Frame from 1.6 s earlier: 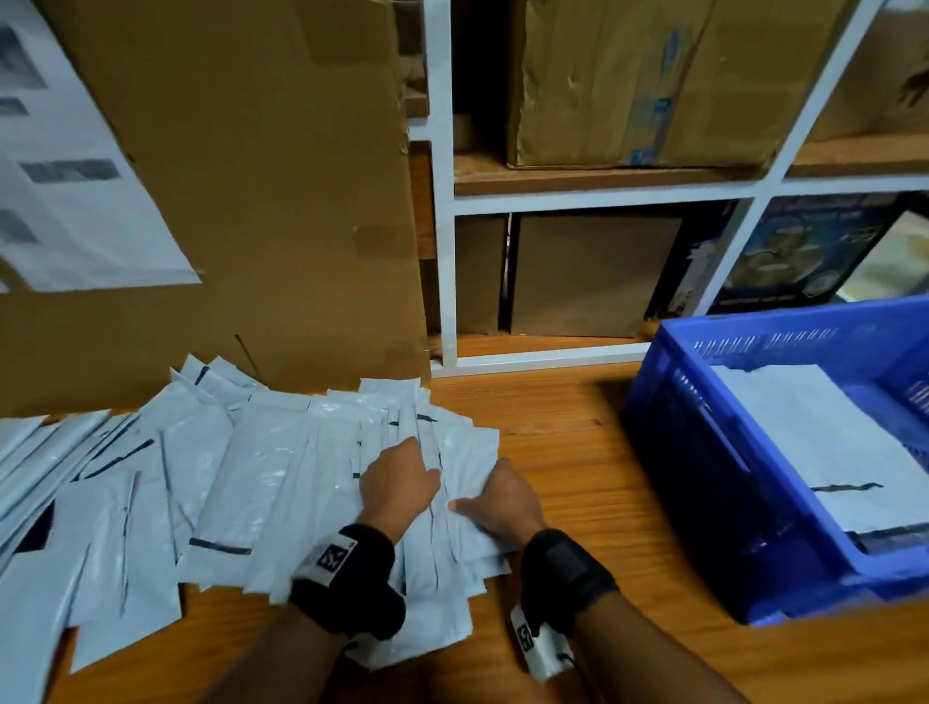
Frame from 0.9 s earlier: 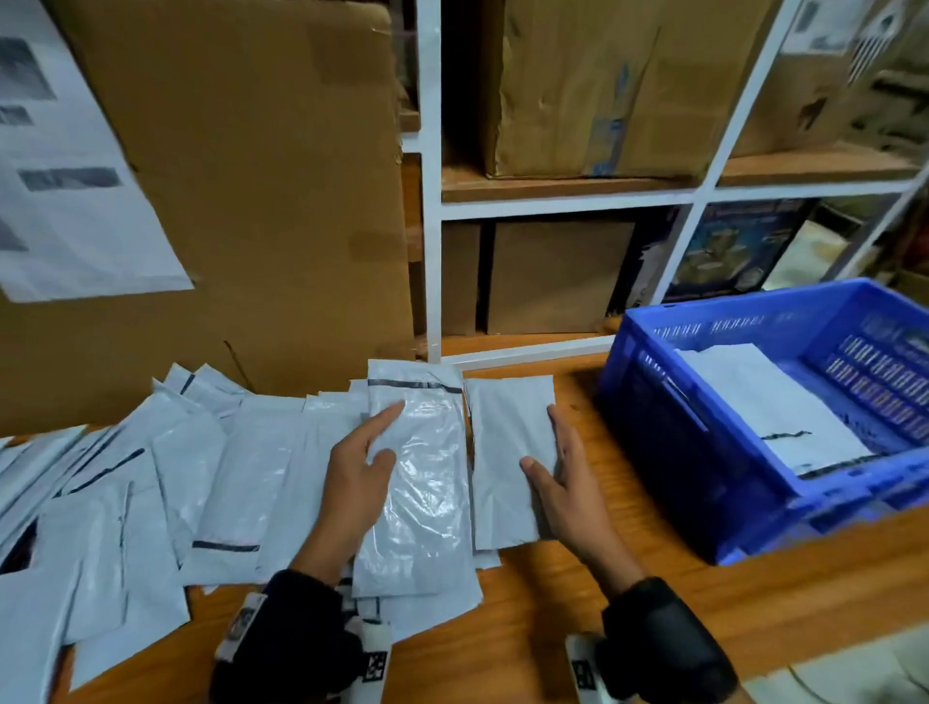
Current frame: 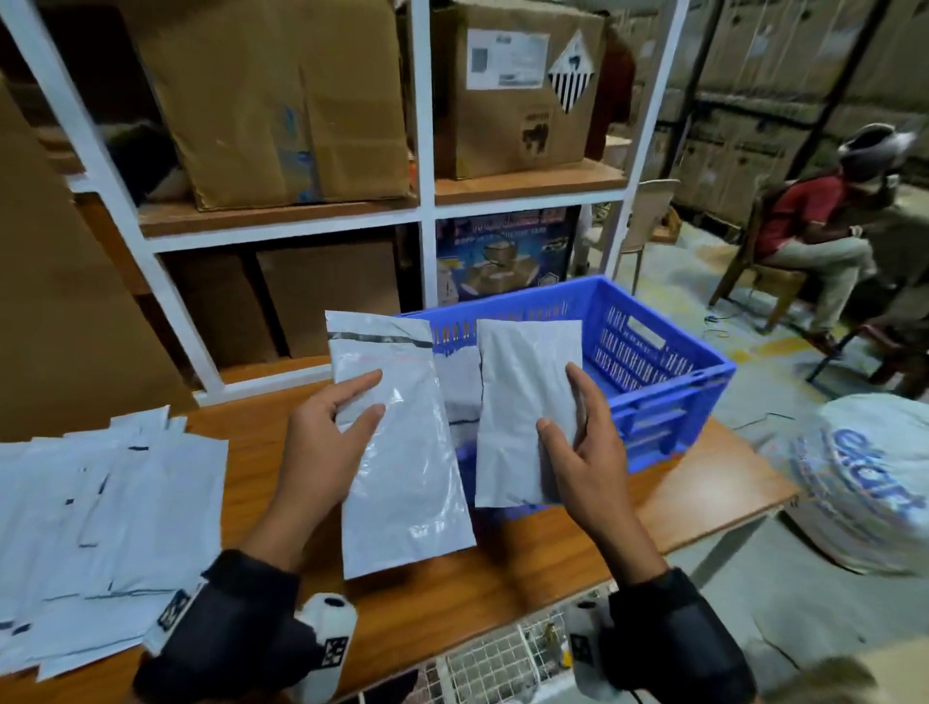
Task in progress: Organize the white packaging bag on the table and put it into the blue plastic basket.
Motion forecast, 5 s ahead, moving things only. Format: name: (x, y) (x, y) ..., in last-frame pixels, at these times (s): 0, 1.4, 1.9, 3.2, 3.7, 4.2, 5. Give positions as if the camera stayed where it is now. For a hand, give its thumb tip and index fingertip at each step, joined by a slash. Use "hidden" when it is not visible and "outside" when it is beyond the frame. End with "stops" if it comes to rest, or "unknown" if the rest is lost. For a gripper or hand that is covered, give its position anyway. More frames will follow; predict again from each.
white bag with black stripe: (396, 443) (453, 396) (436, 405) (449, 395) (446, 400) (438, 408) (439, 408)
plain white packaging bag: (528, 412) (537, 373) (543, 368) (506, 381) (503, 390) (505, 398) (493, 399)
left hand: (382, 401)/(377, 365) (469, 378)/(450, 339) (467, 420)/(427, 379) (465, 403)/(437, 381) (462, 410)/(439, 359) (462, 416)/(442, 401) (491, 411)/(445, 360)
right hand: (542, 423)/(568, 367) (548, 363)/(544, 343) (555, 356)/(550, 334) (514, 379)/(504, 347) (513, 399)/(467, 350) (517, 406)/(475, 355) (500, 368)/(512, 370)

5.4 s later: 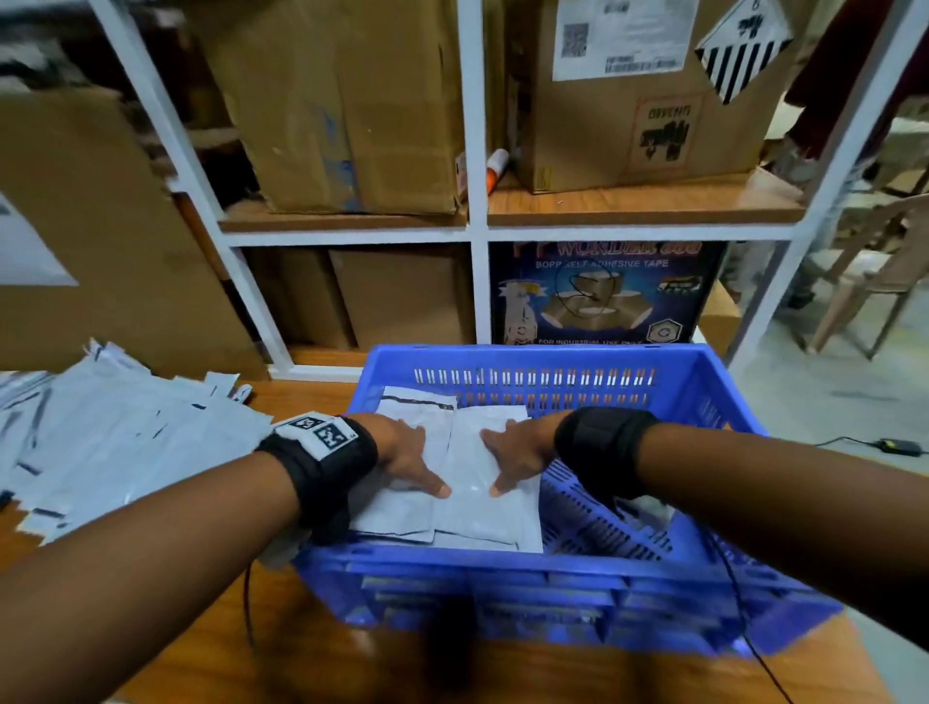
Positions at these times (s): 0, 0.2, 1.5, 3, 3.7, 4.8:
white bag with black stripe: (402, 467) (398, 446) stops
plain white packaging bag: (486, 476) (492, 451) stops
white bag with thin black line: hidden hidden (52, 496) (38, 478) (213, 584) (453, 435)
glossy white bag with black stripe: hidden hidden (91, 487) (182, 490) outside (526, 522)
left hand: (452, 489)/(418, 428) (430, 429)/(408, 392) outside (13, 459)/(40, 434) (184, 555)/(205, 531) (471, 380)/(494, 369)
right hand: (489, 491)/(489, 423) (472, 440)/(476, 386) (57, 559)/(103, 506) (179, 499)/(197, 491) outside/(299, 681) (541, 513)/(538, 466)

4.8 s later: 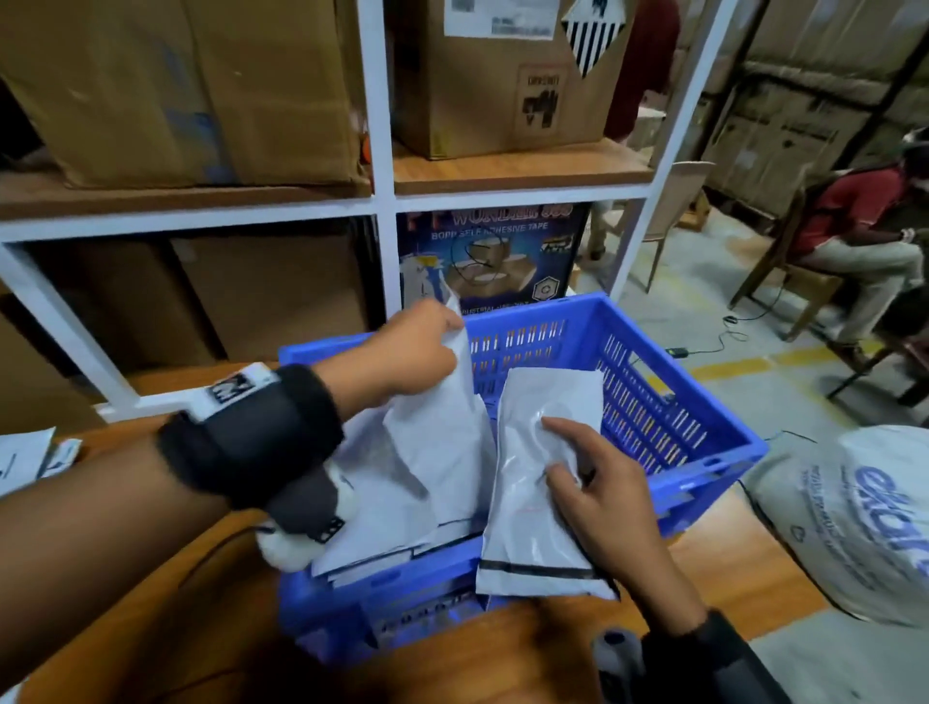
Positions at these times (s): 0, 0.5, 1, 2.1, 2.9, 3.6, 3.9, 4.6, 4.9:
white bag with thin black line: (440, 421) (530, 445) (525, 475) (528, 451) stops
glossy white bag with black stripe: (546, 482) (666, 431) (663, 436) (577, 421) (580, 437) (568, 426) stops
left hand: (449, 358)/(468, 343) (522, 466)/(509, 454) (545, 466)/(536, 405) (499, 491)/(452, 440) (504, 469)/(463, 439) (470, 472)/(435, 412) outside/(333, 613) outside outside
right hand: (555, 470)/(539, 427) (665, 413)/(641, 386) (671, 416)/(630, 390) (576, 384)/(569, 390) (587, 454)/(583, 445) (524, 432)/(521, 359) (533, 653)/(535, 519) outside outside

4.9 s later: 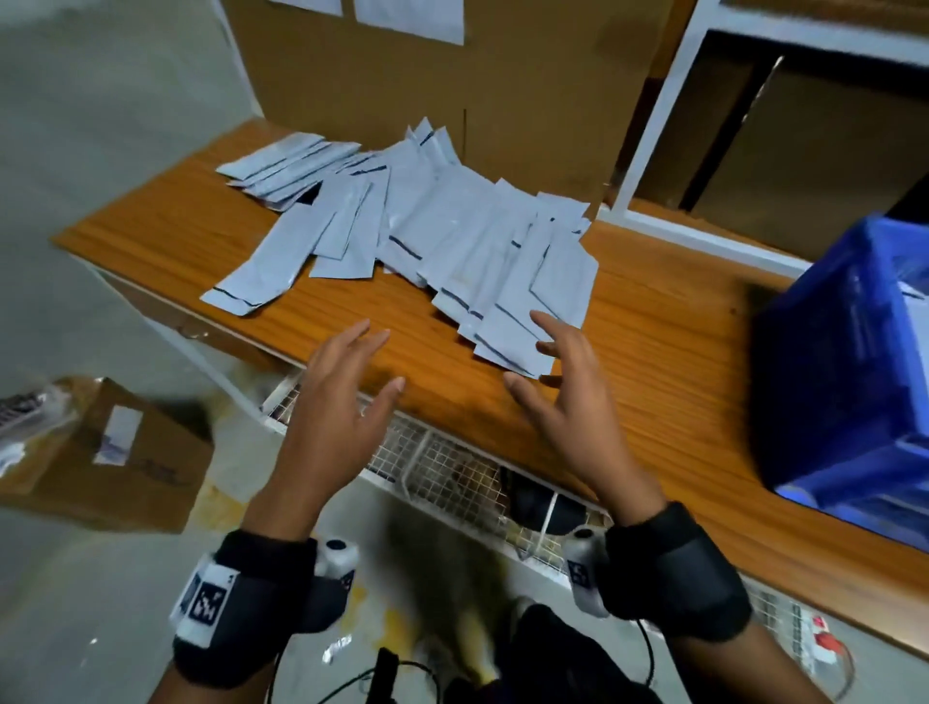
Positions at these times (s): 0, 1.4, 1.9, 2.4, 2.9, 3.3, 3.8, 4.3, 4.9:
white bag with barcode label: hidden (500, 235) (535, 239) (696, 446) outside outside outside outside outside
small wrinkled white bag: (565, 279) (575, 241) (619, 268) (879, 568) outside outside outside outside outside
left hand: (403, 377)/(389, 332) (477, 223)/(473, 212) (513, 218)/(524, 197) (678, 436)/(708, 420) outside outside outside outside outside
right hand: (507, 372)/(535, 309) (561, 273)/(579, 267) (629, 285)/(671, 273) (866, 619)/outside outside outside outside outside outside

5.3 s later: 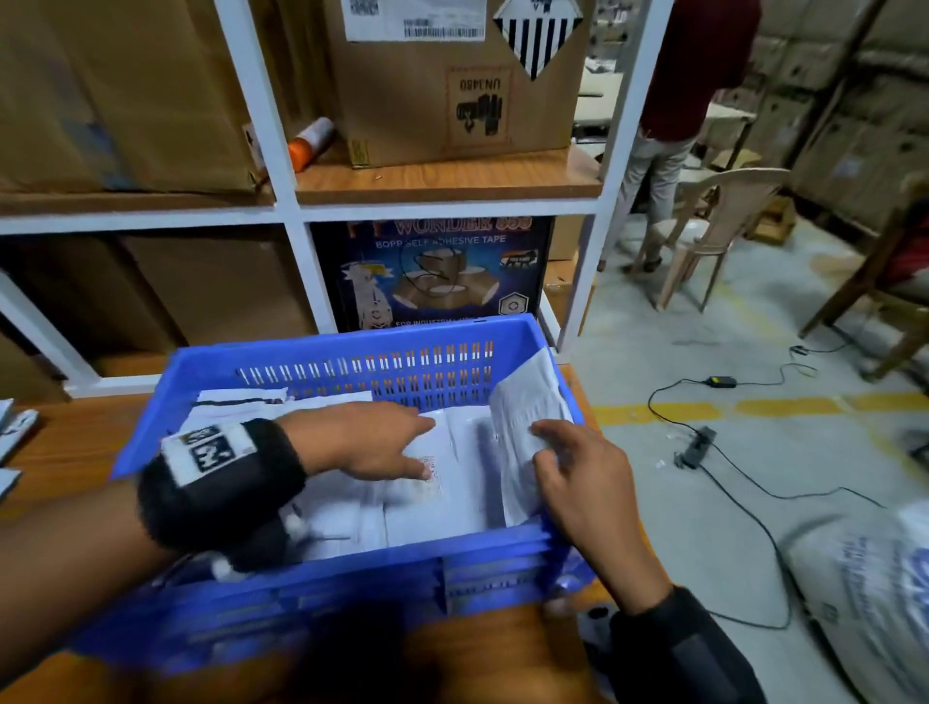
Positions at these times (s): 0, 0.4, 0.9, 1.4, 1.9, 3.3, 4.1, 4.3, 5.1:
small wrinkled white bag: (530, 433) (491, 419) (483, 468) (484, 473) (475, 458) stops
left hand: (430, 468)/(427, 422) (250, 543)/(248, 469) (192, 544)/(231, 470) (235, 538)/(238, 477) (142, 513)/(210, 386) outside outside outside outside
right hand: (546, 451)/(530, 427) (505, 422)/(488, 416) (490, 445)/(486, 432) (441, 474)/(455, 447) (353, 381)/(364, 306) outside outside outside outside

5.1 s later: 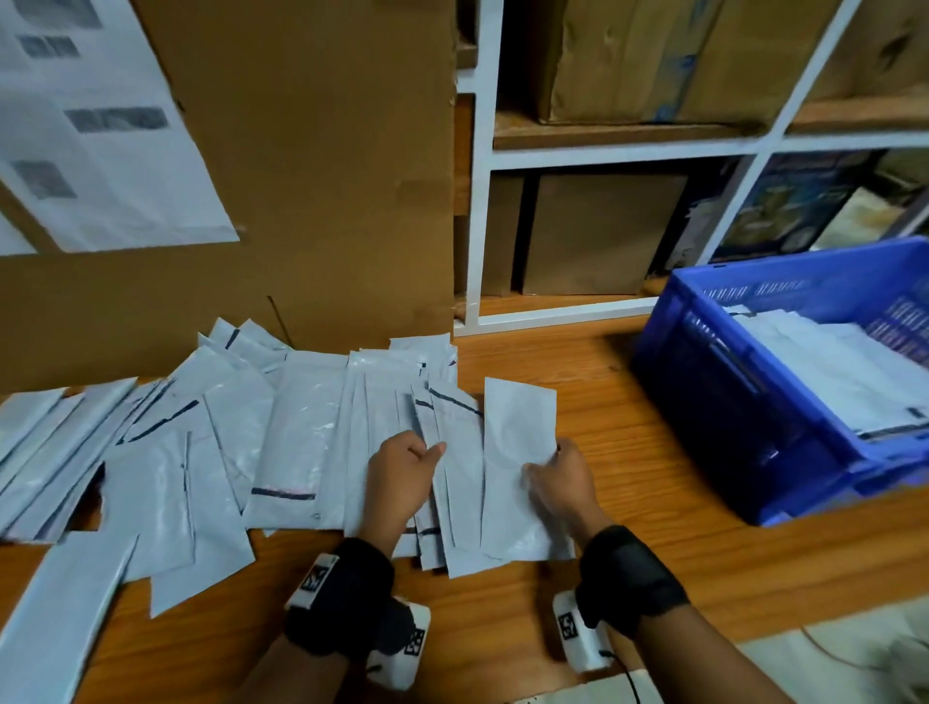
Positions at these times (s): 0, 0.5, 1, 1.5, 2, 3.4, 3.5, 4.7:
narrow white bag with black stripe: (453, 464) (406, 423) (612, 456) outside outside (842, 375) (835, 377) (831, 389)
long plain white bag: (520, 469) (547, 442) (769, 487) outside outside outside outside outside
left hand: (445, 442)/(428, 466) (388, 386)/(396, 362) (626, 427)/(633, 389) outside outside (904, 398)/(863, 380) (900, 408)/(857, 397) (879, 365)/(861, 337)
right hand: (526, 467)/(541, 449) (556, 436)/(587, 380) (770, 487)/(826, 433) outside outside outside outside outside

